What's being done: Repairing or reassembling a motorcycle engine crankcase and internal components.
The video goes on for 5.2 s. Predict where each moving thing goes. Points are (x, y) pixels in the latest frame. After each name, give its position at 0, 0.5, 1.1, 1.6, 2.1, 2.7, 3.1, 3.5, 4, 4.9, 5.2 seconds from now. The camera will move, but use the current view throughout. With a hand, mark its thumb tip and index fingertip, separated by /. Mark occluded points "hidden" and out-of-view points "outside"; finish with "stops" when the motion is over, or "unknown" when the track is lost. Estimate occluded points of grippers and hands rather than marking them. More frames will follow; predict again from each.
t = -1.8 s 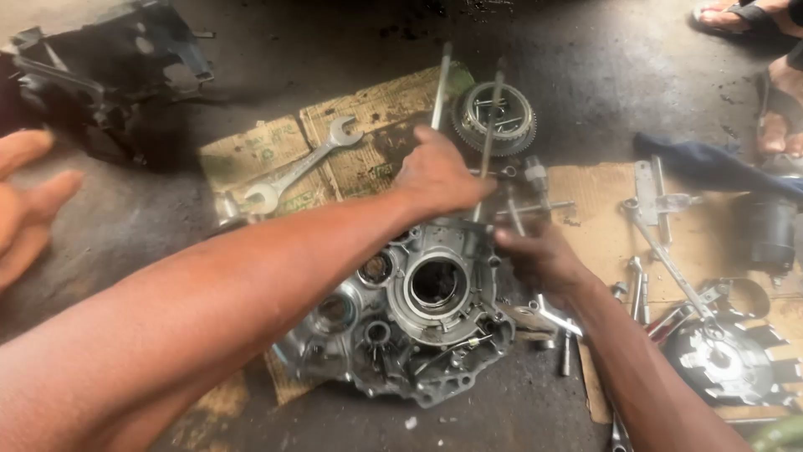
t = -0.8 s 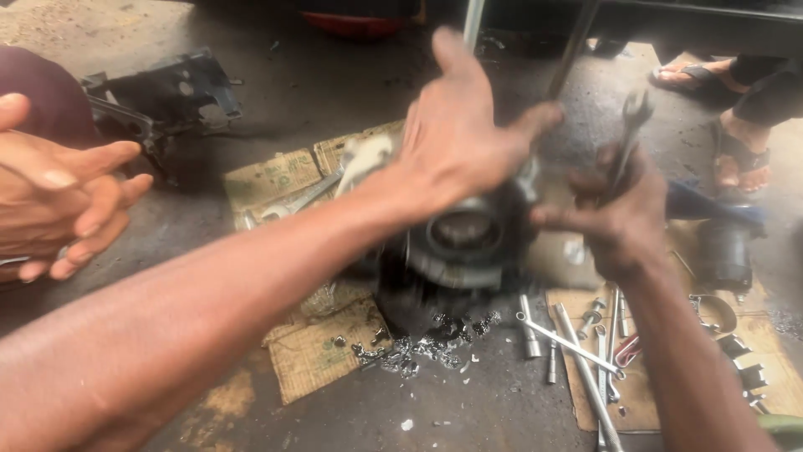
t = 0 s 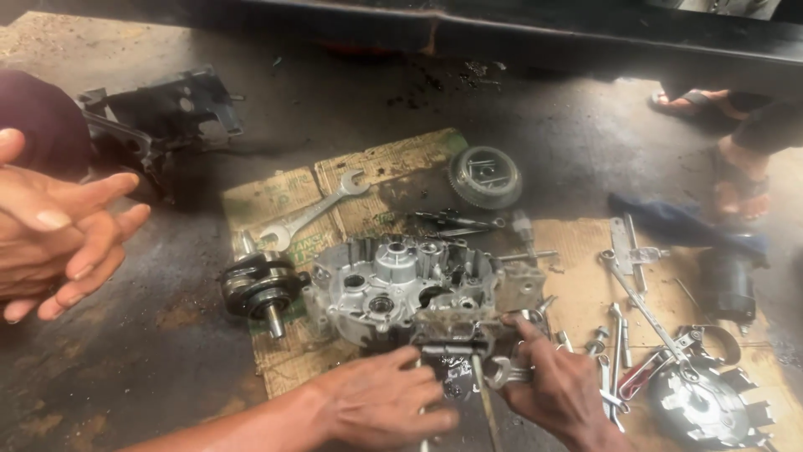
aluminium crankcase half with two long studs: (412, 295) (400, 232) (414, 243) (410, 237) (372, 245) (369, 248) (416, 269) (417, 329) (415, 326) (424, 336) (428, 339)
steel open-end wrench: (517, 373) (501, 203) (502, 210) (502, 214) (486, 228) (488, 241) (487, 330) (486, 404) (534, 369) (457, 349) (440, 381)
left hand: (427, 430)/(435, 422) (349, 314)/(345, 302) (377, 298)/(357, 299) (359, 301)/(357, 301) outside (731, 442)/(713, 443) (449, 376)/(446, 386) (407, 448)/outside (426, 447)/(410, 449) (317, 301)/(313, 284) (332, 339)/(326, 327)
right hand: (501, 362)/(529, 347) (494, 262)/(484, 223) (499, 269)/(491, 216) (500, 269)/(494, 209) (497, 265)/(492, 212) (496, 271)/(486, 216) (508, 293)/(499, 237) (487, 406)/(479, 369) (513, 391)/(536, 361) (467, 371)/(464, 342) (448, 389)/(444, 360)

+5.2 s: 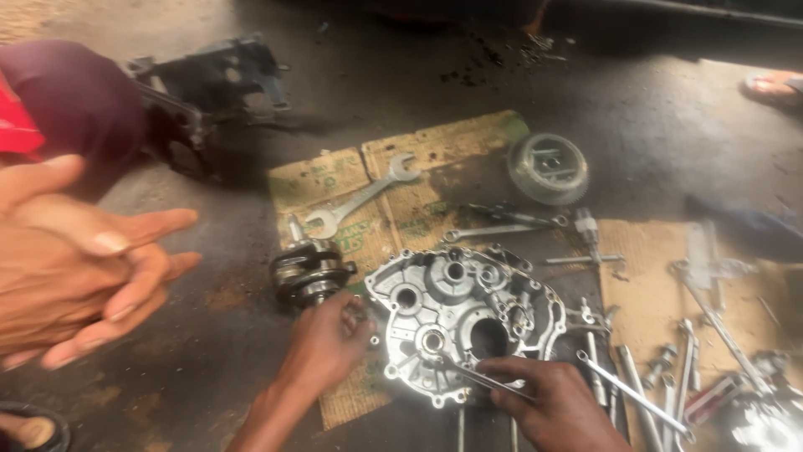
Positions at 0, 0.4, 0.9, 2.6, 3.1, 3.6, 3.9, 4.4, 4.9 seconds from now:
aluminium crankcase half with two long studs: (462, 326) (464, 328) (458, 319) (451, 320) (479, 284) (576, 219) (508, 264) (453, 313) (431, 313)
steel open-end wrench: (483, 379) (590, 386) (498, 412) hidden hidden (768, 192) (695, 135) (611, 91) (549, 149)
left hand: (372, 326)/(365, 312) (392, 349)/(386, 333) (392, 347)/(385, 334) (150, 280)/(170, 276) (565, 369)/(569, 386) (688, 232)/(663, 200) (649, 255)/(667, 256) (532, 191)/(540, 202) (456, 215)/(465, 231)
right hand: (493, 390)/(488, 357) (588, 401)/(590, 383) (522, 425)/(513, 404) unknown

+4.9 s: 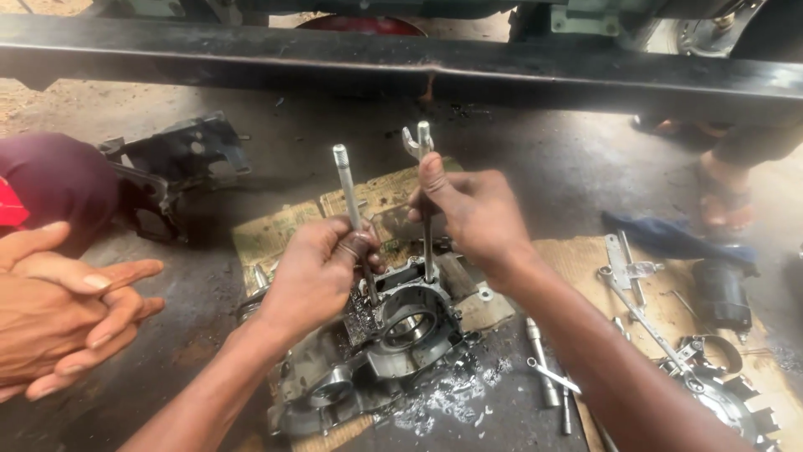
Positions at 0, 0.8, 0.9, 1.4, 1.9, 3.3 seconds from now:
aluminium crankcase half with two long studs: (383, 342) (342, 357) (342, 358) (339, 349) (334, 348) (361, 352)
flat steel ruler: (616, 261) (616, 261) (616, 261) (616, 261) (616, 261) (523, 205)
left hand: (367, 239)/(378, 252) (354, 223)/(327, 172) (356, 239)/(321, 189) (361, 235)/(340, 212) (366, 223)/(346, 205) (421, 233)/(416, 211)
right hand: (427, 163)/(415, 215) (603, 449)/(604, 437) (604, 426)/(604, 413) (661, 331)/(660, 326) (654, 340)/(663, 339) (512, 216)/(510, 234)

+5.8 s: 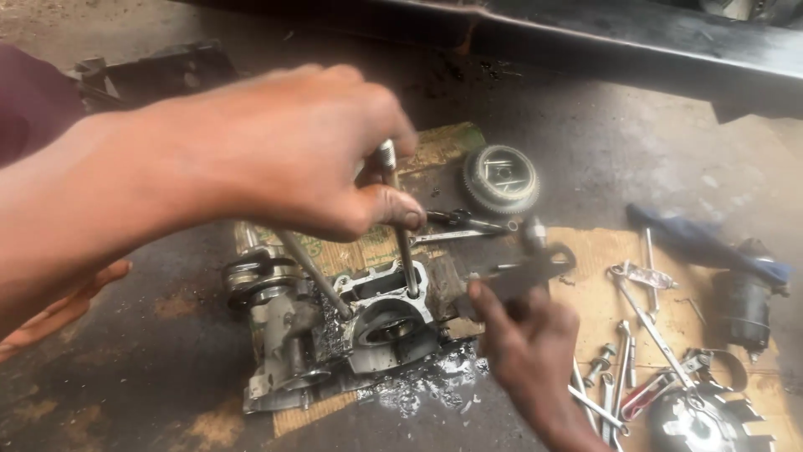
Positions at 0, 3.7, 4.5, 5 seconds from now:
aluminium crankcase half with two long studs: (364, 336) (337, 348) (341, 340) (340, 348)
steel open-end wrench: hidden (618, 253) (465, 309) (599, 242)
flat steel ruler: (517, 276) (492, 441) stops
left hand: (406, 211)/(358, 194) (415, 200)/(367, 187) (409, 193)/(374, 172) (400, 197)/(378, 167)
right hand: (522, 280)/(522, 280) (619, 319)/(638, 256) (529, 357)/(506, 305) (568, 334)/(561, 282)

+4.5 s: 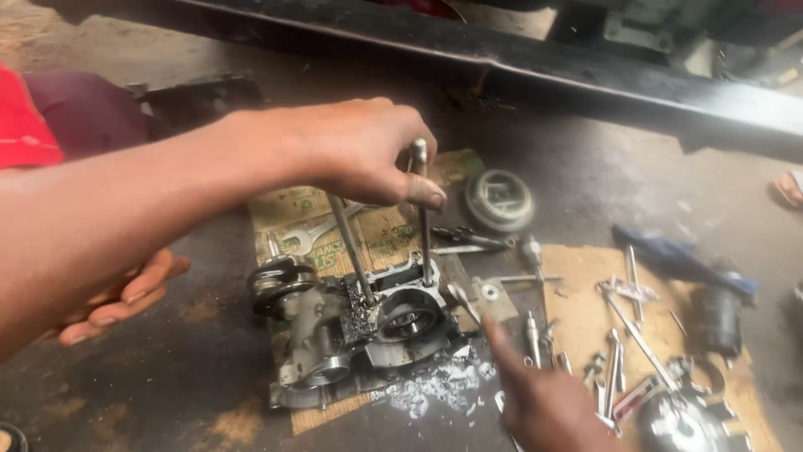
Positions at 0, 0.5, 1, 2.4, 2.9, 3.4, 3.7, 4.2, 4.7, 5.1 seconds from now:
steel open-end wrench: (474, 316) (593, 258) hidden (475, 305) (556, 244) (529, 277) (548, 221) (478, 300) (467, 280) (468, 298)
left hand: (441, 206)/(407, 188) (434, 209)/(411, 184) (443, 214)/(415, 183) (446, 218)/(430, 178) (442, 222)/(428, 184) (445, 221)/(438, 177) (439, 215)/(433, 179) (449, 223)/(435, 181) (446, 223)/(429, 182) (439, 223)/(434, 186)
right hand: (532, 360)/(512, 313) (567, 340)/(559, 294) (522, 370)/(501, 330) (529, 336)/(520, 319) (545, 326)/(536, 324) (511, 348)/(502, 327) (548, 294)/(539, 265) (510, 321)/(501, 296) (510, 282)/(492, 250) (520, 270)/(497, 246)

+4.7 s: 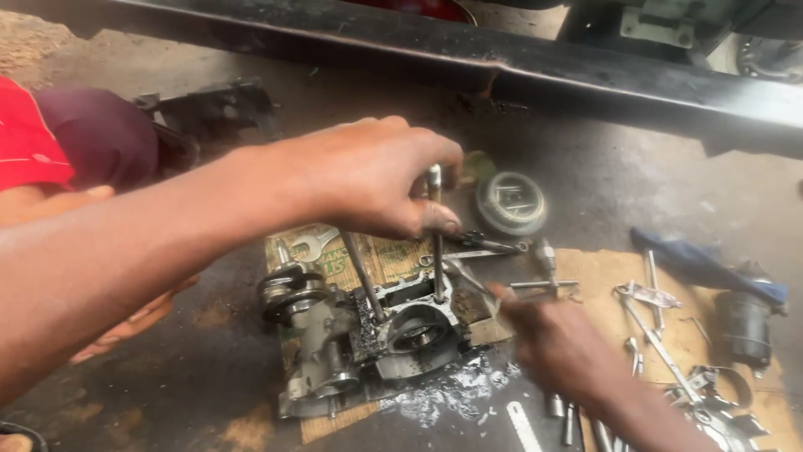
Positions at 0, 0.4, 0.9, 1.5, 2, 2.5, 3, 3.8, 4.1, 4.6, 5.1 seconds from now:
steel open-end wrench: (477, 286) (479, 304) (481, 326) (471, 326) (472, 330) (511, 311) (547, 294) (560, 269) (576, 273) (534, 301) (494, 328)
right hand: (522, 288)/(503, 255) (531, 276)/(508, 251) (528, 329)/(518, 315) (515, 347)/(509, 327) (517, 357)/(516, 339) (545, 344)/(541, 314) (532, 377)/(522, 355) (546, 341)/(544, 298) (573, 367)/(562, 329) (551, 381)/(531, 334) (532, 395)/(509, 345)

